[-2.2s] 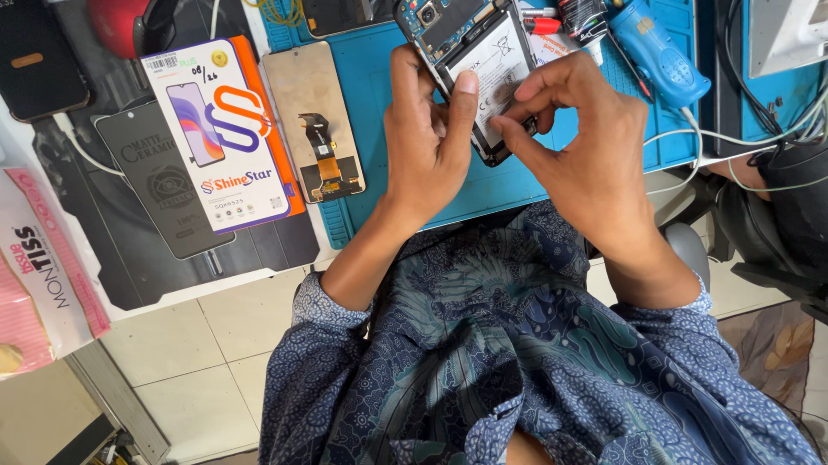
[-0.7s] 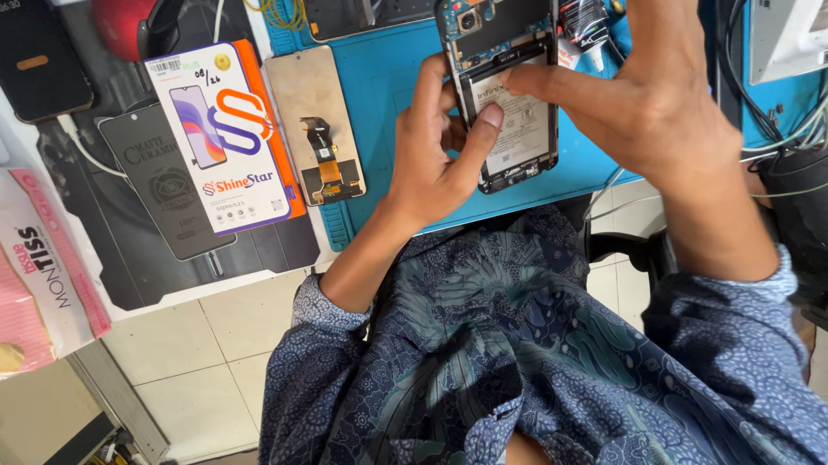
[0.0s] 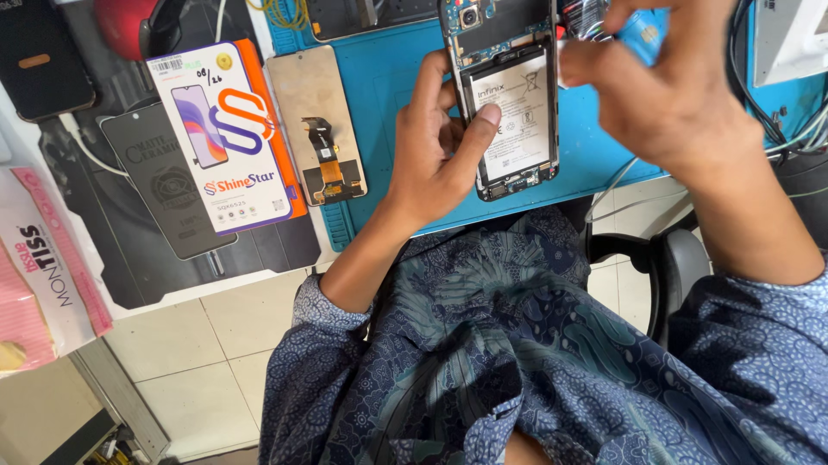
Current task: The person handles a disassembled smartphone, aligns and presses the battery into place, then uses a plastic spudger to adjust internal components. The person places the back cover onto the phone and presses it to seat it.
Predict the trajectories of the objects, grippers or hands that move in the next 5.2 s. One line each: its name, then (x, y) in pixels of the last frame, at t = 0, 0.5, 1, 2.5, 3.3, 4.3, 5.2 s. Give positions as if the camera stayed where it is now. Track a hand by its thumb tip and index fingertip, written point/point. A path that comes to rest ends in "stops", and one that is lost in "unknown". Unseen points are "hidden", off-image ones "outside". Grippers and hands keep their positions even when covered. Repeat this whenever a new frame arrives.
disassembled smartphone with white battery: (502, 84) (483, 91) (515, 75) (505, 68) (504, 68) (496, 73) (495, 81)
left hand: (492, 109)/(478, 60) (460, 76)/(461, 88) (519, 139)/(457, 20) (510, 126)/(465, 20) (506, 126)/(464, 24) (507, 125)/(457, 43) (502, 114)/(459, 49)
right hand: (613, 67)/(600, 74) (690, 36)/(721, 6) (546, 99)/(554, 29) outside outside/(826, 117) (823, 117)/(819, 123) (523, 123)/(528, 122)

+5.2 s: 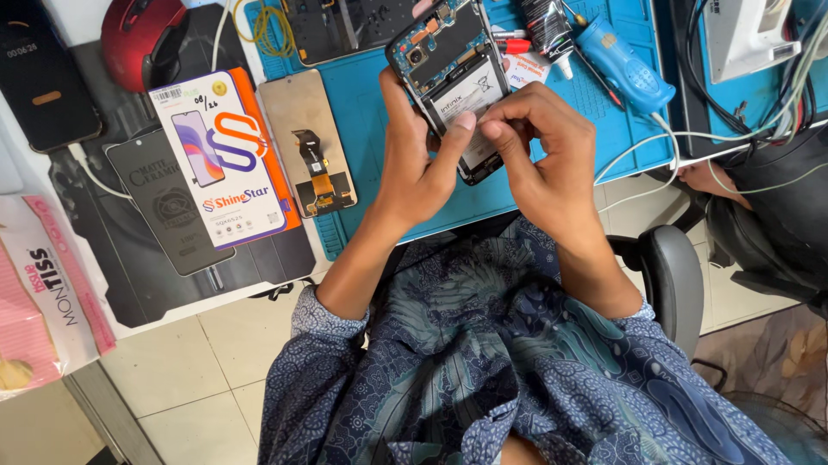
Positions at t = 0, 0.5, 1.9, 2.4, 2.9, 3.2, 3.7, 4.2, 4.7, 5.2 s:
disassembled smartphone with white battery: (455, 85) (454, 87) (456, 91) (454, 93) (452, 91) (449, 91) (452, 94) (454, 95) (454, 97) (455, 105)
left hand: (465, 114)/(420, 59) (448, 102)/(422, 59) (460, 102)/(428, 53) (461, 98)/(425, 51) (460, 99)/(414, 46) (456, 97)/(410, 47) (460, 102)/(413, 49) (461, 104)/(417, 52) (469, 107)/(412, 45) (472, 97)/(443, 58)
right hand: (485, 120)/(490, 119) (482, 122)/(488, 121) (480, 123)/(484, 120) (480, 131)/(486, 130) (483, 143)/(484, 125) (492, 140)/(509, 118) (488, 138)/(513, 117) (484, 136)/(517, 109) (485, 139)/(510, 106) (491, 152)/(498, 127)

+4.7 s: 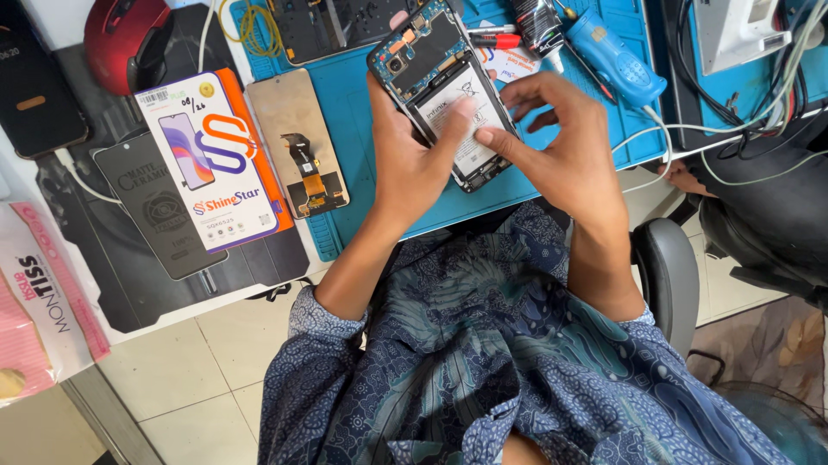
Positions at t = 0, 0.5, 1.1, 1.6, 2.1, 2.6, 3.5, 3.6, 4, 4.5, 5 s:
disassembled smartphone with white battery: (448, 93) (449, 100) (472, 91) (493, 118) (518, 117) (505, 92) (471, 101) (467, 98) (468, 85) (462, 88) (462, 101)
left hand: (462, 102)/(404, 40) (466, 92)/(436, 53) (463, 152)/(399, 86) (564, 350)/(591, 338) (523, 339)/(509, 336) (468, 119)/(423, 49) (468, 147)/(405, 42) (468, 145)/(400, 44) (465, 159)/(400, 44) (460, 134)/(405, 49) (458, 115)/(430, 76)
right hand: (479, 134)/(504, 101) (485, 148)/(492, 122) (494, 131)/(495, 95) (511, 146)/(503, 87) (556, 166)/(530, 69) (530, 152)/(523, 33) (472, 120)/(481, 24) (477, 145)/(486, 15) (481, 144)/(505, 2) (477, 143)/(501, 2) (469, 88)/(500, 44)

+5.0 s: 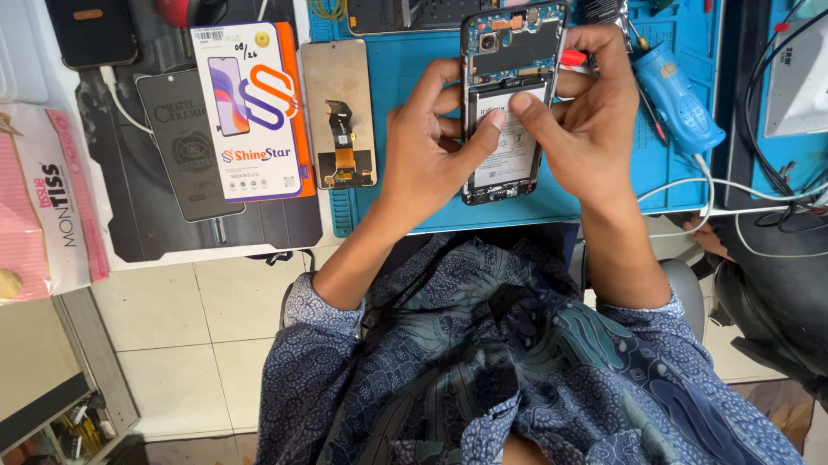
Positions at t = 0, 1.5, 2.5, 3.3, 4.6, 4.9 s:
disassembled smartphone with white battery: (507, 103) (507, 76) (512, 78) (501, 103) (497, 117) (498, 114)
left hand: (500, 115)/(482, 70) (494, 135)/(453, 26) (495, 149)/(460, 36) (491, 112)/(461, 65) (493, 120)/(459, 81) (493, 120)/(460, 81)
right hand: (516, 91)/(558, 54) (501, 146)/outside (504, 139)/outside (529, 107)/(545, 51) (538, 102)/(537, 73) (539, 102)/(540, 78)

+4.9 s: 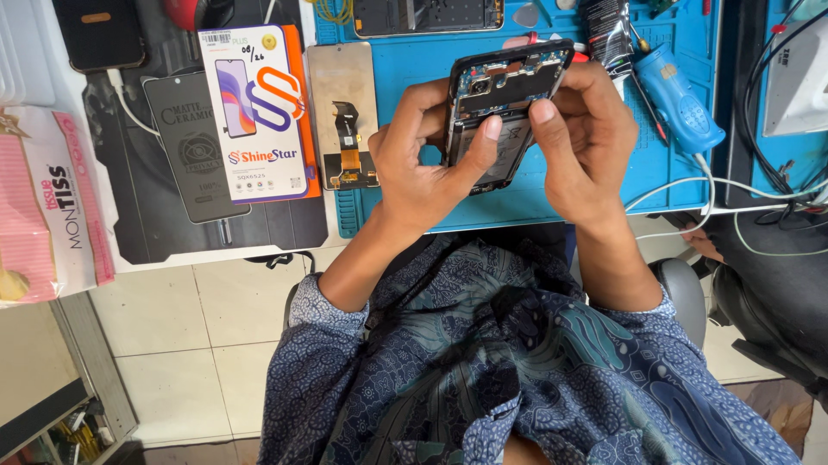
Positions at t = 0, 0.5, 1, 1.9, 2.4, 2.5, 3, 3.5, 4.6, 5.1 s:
left hand: (497, 122)/(463, 83) (492, 113)/(465, 66) (492, 113)/(465, 69) (492, 112)/(465, 69) (494, 112)/(469, 68) (492, 112)/(468, 68) (496, 112)/(469, 67) (492, 111)/(467, 70) stops

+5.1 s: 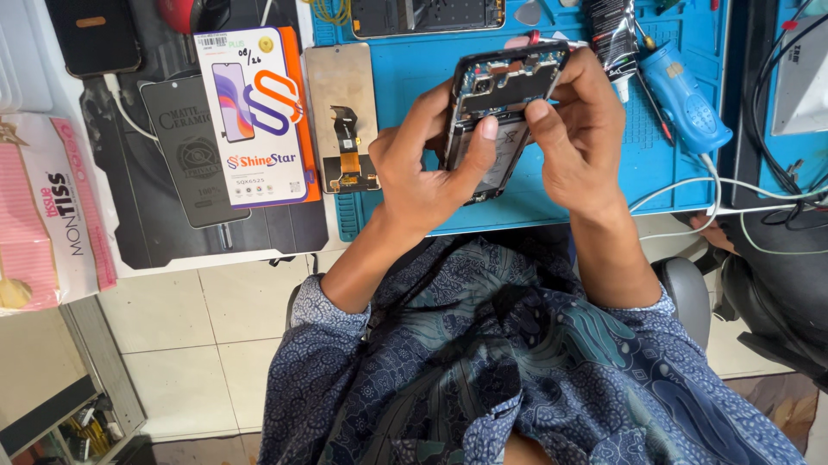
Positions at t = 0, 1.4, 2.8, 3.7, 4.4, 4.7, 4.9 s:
disassembled smartphone with white battery: (498, 120) (500, 190) (490, 154) (507, 160) (503, 161) (499, 169) (497, 172)
thin white swab-like spudger: hidden hidden (627, 136) (540, 122) (539, 121) (530, 131) (525, 135)
left hand: (492, 121)/(464, 75) (514, 196)/(485, 97) (461, 129)/(485, 69) (480, 130)/(498, 79) (482, 122)/(501, 86) (475, 133)/(498, 101) (474, 133)/(499, 106)
right hand: (535, 105)/(535, 87) outside (625, 159)/(599, 140) (541, 122)/(557, 111) (543, 110)/(562, 111) (529, 109)/(543, 120) (525, 109)/(531, 123)

